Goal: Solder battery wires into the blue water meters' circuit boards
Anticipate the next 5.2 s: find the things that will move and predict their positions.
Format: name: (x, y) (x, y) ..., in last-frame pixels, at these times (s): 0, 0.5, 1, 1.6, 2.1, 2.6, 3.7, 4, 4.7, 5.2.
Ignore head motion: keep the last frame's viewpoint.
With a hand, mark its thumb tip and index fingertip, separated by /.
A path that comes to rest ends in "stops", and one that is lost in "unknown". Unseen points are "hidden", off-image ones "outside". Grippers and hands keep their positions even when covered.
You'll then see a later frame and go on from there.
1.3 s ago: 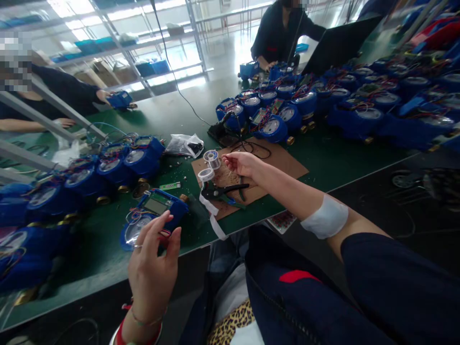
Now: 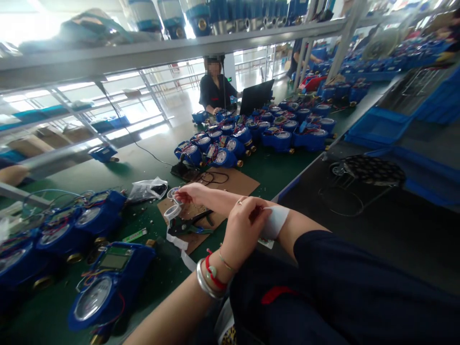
left hand: (267, 210)/(266, 210) (273, 212)/(287, 198) (283, 229)/(288, 203) (268, 225)/(285, 209) (271, 236)/(291, 223) (152, 180)/(163, 177) (144, 182)/(153, 174) (153, 181)/(161, 174) (134, 183)/(135, 181) (138, 177)/(141, 176)

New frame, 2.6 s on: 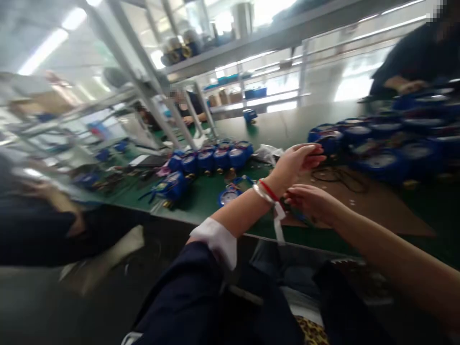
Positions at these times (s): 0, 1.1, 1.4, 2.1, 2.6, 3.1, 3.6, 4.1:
left hand: (314, 146)/(324, 148) (291, 145)/(299, 141) (297, 148)/(305, 145) (282, 142)/(288, 140) (295, 139)/(300, 138) (253, 160)/(259, 158) (213, 195)/(217, 198) (227, 204)/(230, 206)
right hand: (279, 193)/(275, 197) (218, 208)/(209, 212) (213, 208)/(205, 211) (247, 241)/(251, 237) (244, 237)/(235, 246) (298, 192)/(295, 190) (300, 186)/(305, 188) (287, 184)/(286, 193)

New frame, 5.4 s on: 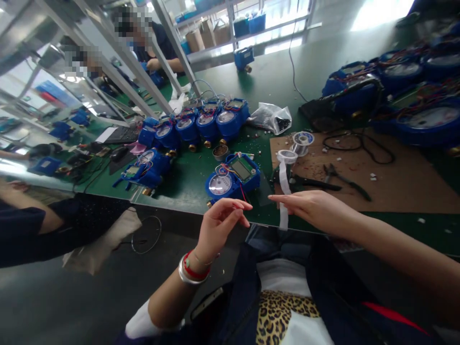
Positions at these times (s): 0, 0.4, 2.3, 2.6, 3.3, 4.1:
black soldering iron: (345, 91) (345, 91) hidden hidden (420, 142) (411, 214)
short red wire: (243, 195) (282, 198) (292, 204) (296, 205) (298, 211) (298, 210)
left hand: (243, 209)/(243, 210) (284, 201)/(287, 203) (285, 207)/(290, 211) (289, 209)/(291, 213) (295, 215)/(295, 219) (297, 214)/(296, 220)
right hand: (289, 206)/(270, 197) (302, 189)/(291, 175) unknown

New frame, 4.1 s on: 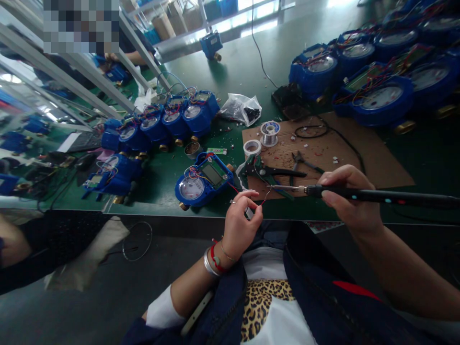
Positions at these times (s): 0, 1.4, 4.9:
right hand: (317, 195)/(323, 189) (310, 201)/(314, 196) (318, 193)/(322, 190)

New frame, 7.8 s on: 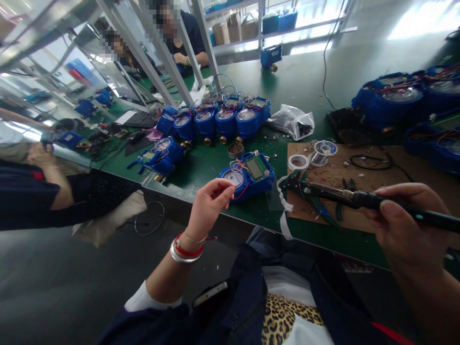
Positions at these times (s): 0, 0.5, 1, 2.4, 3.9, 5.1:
black soldering iron: (381, 203) hidden hidden (324, 154) (331, 149) (335, 144)
short red wire: (236, 196) hidden hidden (257, 179) (261, 178) (250, 191)
left hand: (235, 190)/(236, 190) (248, 179)/(249, 183) (251, 181)/(252, 183) (254, 179)/(257, 183) (255, 179)/(258, 182) (244, 181)/(245, 179)

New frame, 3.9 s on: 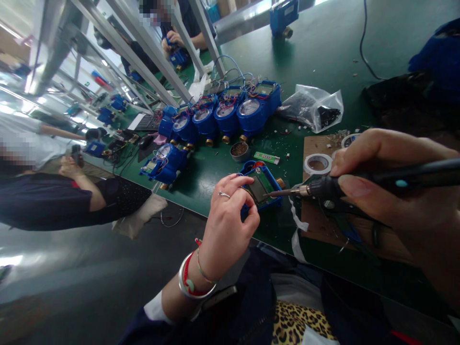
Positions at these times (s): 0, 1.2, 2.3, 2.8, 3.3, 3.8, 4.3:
black soldering iron: (367, 183) (376, 181) (370, 185) (363, 195) (362, 208) (365, 214) (362, 242)
short red wire: (259, 204) (245, 220) (254, 207) stops
left hand: (251, 205)/(255, 211) (238, 208)/(240, 205) (249, 204)/(251, 208) (251, 205)/(253, 210) stops
right hand: (332, 181)/(342, 184) (356, 171)/(359, 175) (344, 178)/(346, 182) (324, 191)/(334, 192) (313, 201)/(325, 203) (309, 206)/(318, 206) (307, 223)/(316, 228)

